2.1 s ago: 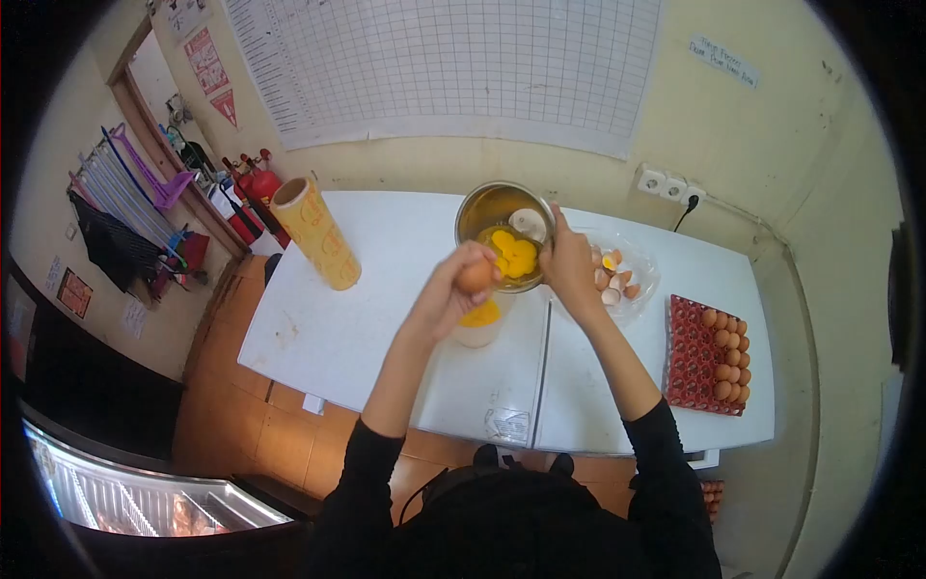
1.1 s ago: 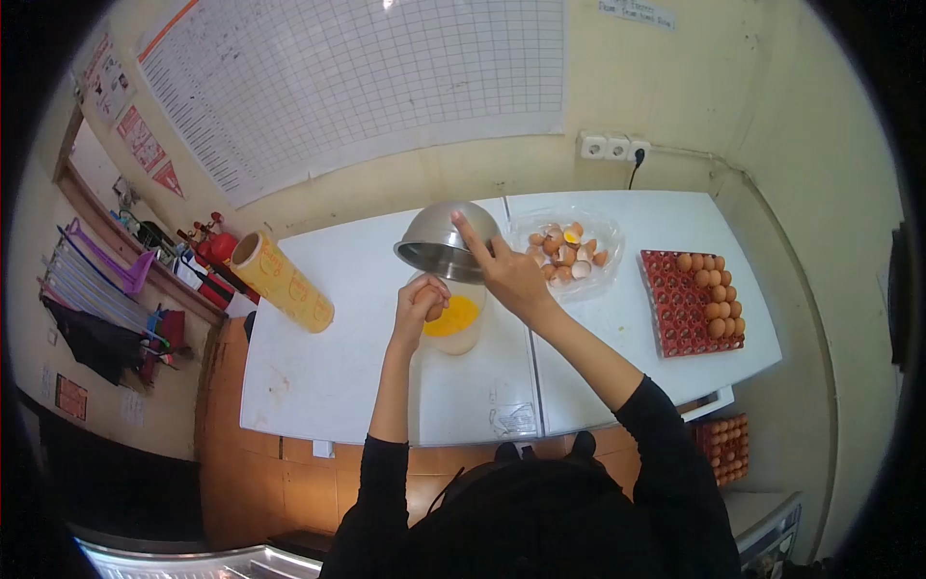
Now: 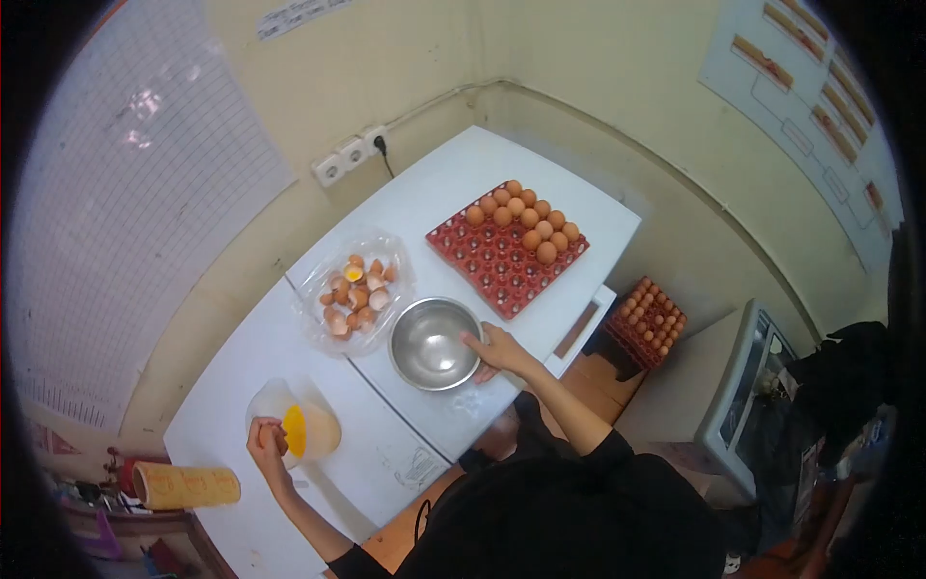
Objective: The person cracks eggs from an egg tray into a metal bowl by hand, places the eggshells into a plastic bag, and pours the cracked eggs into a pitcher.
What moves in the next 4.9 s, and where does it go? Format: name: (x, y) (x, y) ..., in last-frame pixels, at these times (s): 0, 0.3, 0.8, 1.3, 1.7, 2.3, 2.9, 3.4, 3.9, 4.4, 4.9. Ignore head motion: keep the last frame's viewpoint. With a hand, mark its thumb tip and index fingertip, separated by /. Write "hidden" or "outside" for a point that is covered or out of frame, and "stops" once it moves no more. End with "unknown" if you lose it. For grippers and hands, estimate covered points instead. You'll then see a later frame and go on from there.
red egg tray: (508, 248) (508, 248) (510, 247) (530, 248) (536, 252) (530, 254) (511, 262) stops
brown egg: (278, 440) (272, 445) (269, 449) (268, 446) (265, 444) (267, 444) (270, 443) (270, 440) (261, 443) (376, 361) (426, 346)
brown egg: (514, 188) (514, 188) (514, 188) (514, 188) (514, 188) (514, 188) (514, 188) (504, 313) (514, 300) (458, 327) (443, 336)
left hand: (271, 424)/(277, 427) (267, 428)/(273, 428) (260, 423)/(268, 423) (265, 422)/(274, 424) (265, 423)/(273, 425) (265, 421)/(272, 422) (274, 425)/(278, 424) (275, 423)/(278, 424) (248, 417)/(249, 412) (367, 341)/(376, 323) (407, 323)/(425, 318)
right hand: (466, 338)/(475, 331) (586, 250)/(594, 251) (577, 264)/(576, 276) (513, 317)/(510, 322) (475, 319)/(475, 325) (600, 285)/(596, 287) (525, 331)/(527, 329) (520, 315)/(508, 304) (517, 302)/(514, 288) (455, 303)/(440, 323) (429, 344)/(425, 310)

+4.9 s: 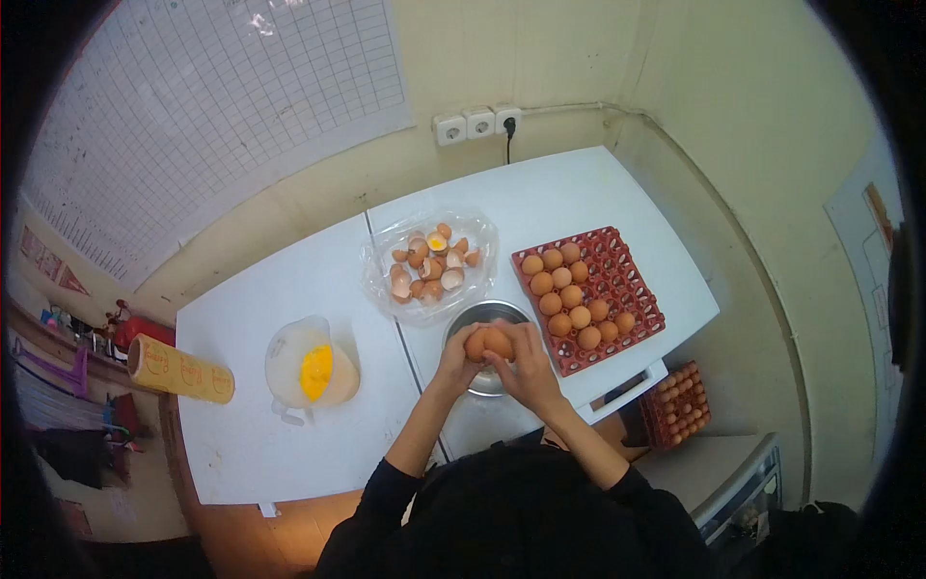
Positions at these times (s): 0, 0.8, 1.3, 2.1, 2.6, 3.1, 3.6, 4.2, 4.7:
brown egg: (477, 345) (484, 352) (498, 339) (499, 340) (486, 344) (396, 260) stops
brown egg: (498, 343) (526, 338) (535, 338) (545, 345) (549, 333) (652, 353) (689, 373) (705, 365) (666, 353)
brown egg: (560, 324) (560, 324) (560, 324) (560, 324) (560, 324) (560, 324) (552, 302) (551, 303) (521, 306)
left hand: (473, 321)/(493, 324) (482, 327)/(496, 339) (499, 339)/(498, 326) (486, 363)/(504, 320) (495, 360)/(502, 326) (532, 308)/(535, 282) (566, 336)/(571, 312) (567, 340)/(569, 310) (523, 309)/(525, 296)
right hand: (489, 356)/(500, 323) (501, 342)/(512, 332) (502, 344)/(509, 332) (519, 351)/(515, 316) (501, 350)/(509, 319) (604, 352)/(607, 349) (623, 370)/(625, 370) (617, 364)/(618, 365) (593, 364)/(592, 354)

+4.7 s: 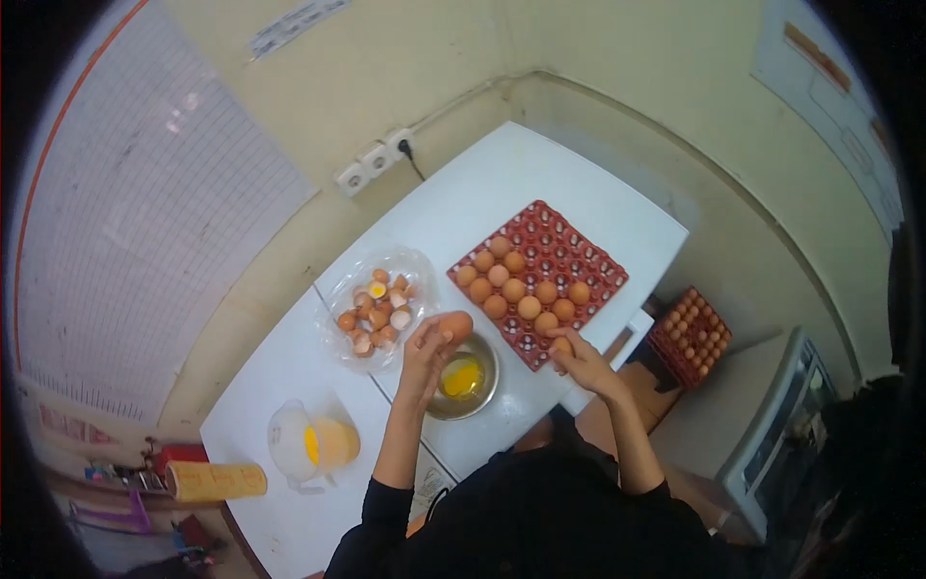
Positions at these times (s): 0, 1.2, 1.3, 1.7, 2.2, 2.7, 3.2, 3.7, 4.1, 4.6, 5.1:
brown egg: (560, 347) (469, 357) (469, 359) (461, 365) (463, 365) (456, 364) (450, 356) (459, 367) (374, 291) (375, 281) (375, 281)
brown egg: (454, 326) (426, 374) (424, 379) (418, 380) (424, 379) (416, 380) (408, 379) (413, 381) (333, 316) (355, 337) (367, 357)
left hand: (448, 332)/(449, 317) (435, 374)/(430, 363) (439, 377)/(428, 365) (441, 375)/(436, 364) (449, 381)/(438, 364) (436, 380)/(430, 364) (424, 380)/(422, 360) (437, 385)/(432, 367) (348, 313)/(343, 303) (369, 332)/(363, 327) (385, 350)/(379, 344)
right hand: (550, 352)/(549, 341) (454, 347)/(450, 352) (452, 350)/(451, 354) (444, 369)/(451, 359) (456, 383)/(452, 362) (458, 378)/(432, 352) (463, 372)/(427, 354) (461, 383)/(444, 359) (370, 303)/(370, 278) (547, 318)/(545, 305) (558, 340)/(546, 312)

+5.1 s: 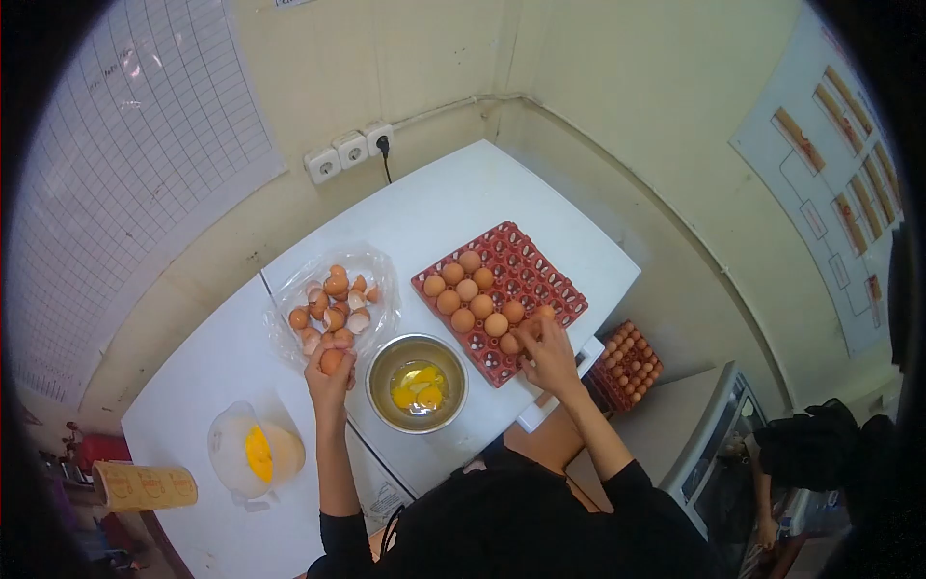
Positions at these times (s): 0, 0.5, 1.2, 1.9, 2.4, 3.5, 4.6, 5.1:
brown egg: (331, 360) (362, 374) (420, 385) (410, 385) (411, 395) (424, 380) (408, 371) (387, 352)
brown egg: (511, 342) (511, 344) (456, 362) (436, 360) (438, 373) (451, 377) (464, 369) (488, 382)
left hand: (353, 355)/(345, 348) (380, 366)/(377, 358) (412, 369)/(426, 364) (393, 368)/(412, 361) (404, 381)/(404, 379) (416, 397)/(411, 365) (418, 382)/(413, 354) (404, 363)/(392, 333)
right hand: (527, 359)/(521, 331) (522, 356)/(513, 334) (461, 372)/(450, 353) (434, 369)/(432, 349) (414, 385)/(419, 375) (437, 394)/(429, 365) (449, 377)/(445, 365) (473, 390)/(470, 379)

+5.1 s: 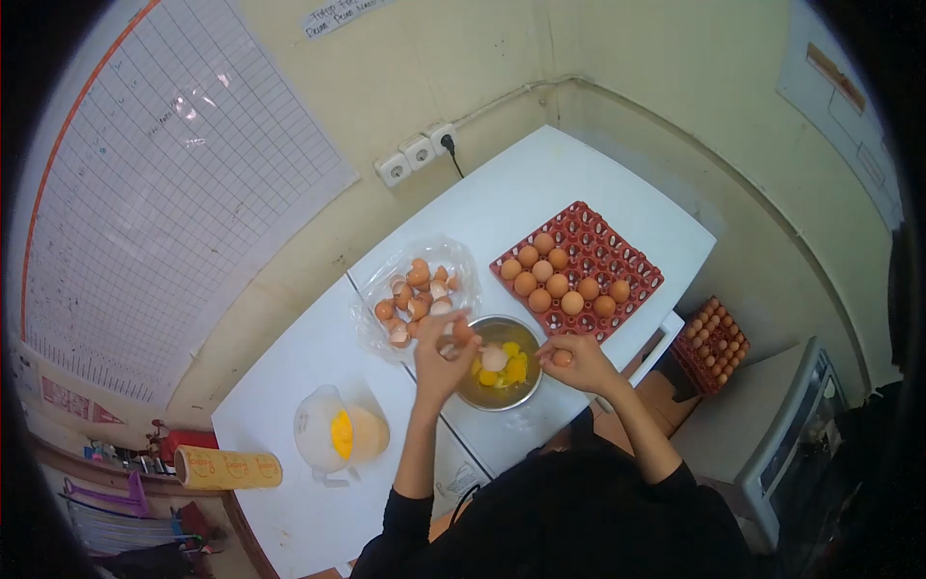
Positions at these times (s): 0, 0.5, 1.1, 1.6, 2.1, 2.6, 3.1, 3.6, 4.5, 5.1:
brown egg: (460, 330) (434, 280) hidden hidden hidden hidden hidden hidden hidden hidden
brown egg: (561, 358) (599, 378) (647, 391) (649, 374) (542, 324) (495, 340) (516, 353) stops
pale brown egg: (572, 303) (572, 303) (573, 296) (573, 290) (498, 339) (484, 359) (488, 360) stops
left hand: (477, 341)/(464, 312) (457, 303)/(453, 274) (566, 310)/(586, 301) (570, 309)/(585, 281) (490, 336)/(501, 323) (468, 356)/(486, 345) (490, 366)/(489, 342) stops
right hand: (545, 366)/(543, 355) (577, 383)/(584, 379) (629, 391)/(630, 388) (633, 372)/(631, 370) (530, 339)/(535, 312) (490, 356)/(488, 327) (495, 368)/(498, 347) (499, 374)/(501, 350) (498, 367)/(499, 347) (499, 366)/(494, 340)

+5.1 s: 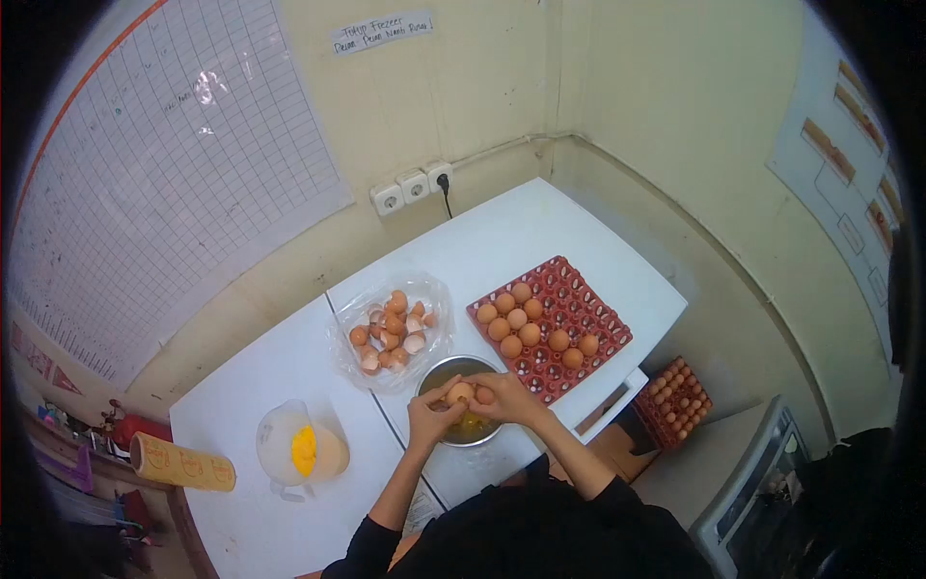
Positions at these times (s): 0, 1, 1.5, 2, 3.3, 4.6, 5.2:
brown egg: (485, 394) (486, 387) (488, 387) (491, 383) hidden (426, 288) (501, 384)
pale brown egg: (460, 394) (464, 393) (463, 394) (463, 388) (447, 371) (387, 303) (397, 319)
left hand: (464, 402)/(457, 379) (464, 403)/(460, 377) (460, 405)/(458, 378) (444, 408)/(458, 376) (429, 382)/(448, 350) (382, 318)/(378, 296) (417, 331)/(412, 337)
right hand: (467, 404)/(465, 379) (473, 404)/(469, 382) (474, 405)/(469, 380) (480, 401)/(470, 376) (473, 375)/(467, 355) (403, 303)/(405, 280) (480, 394)/(483, 392)

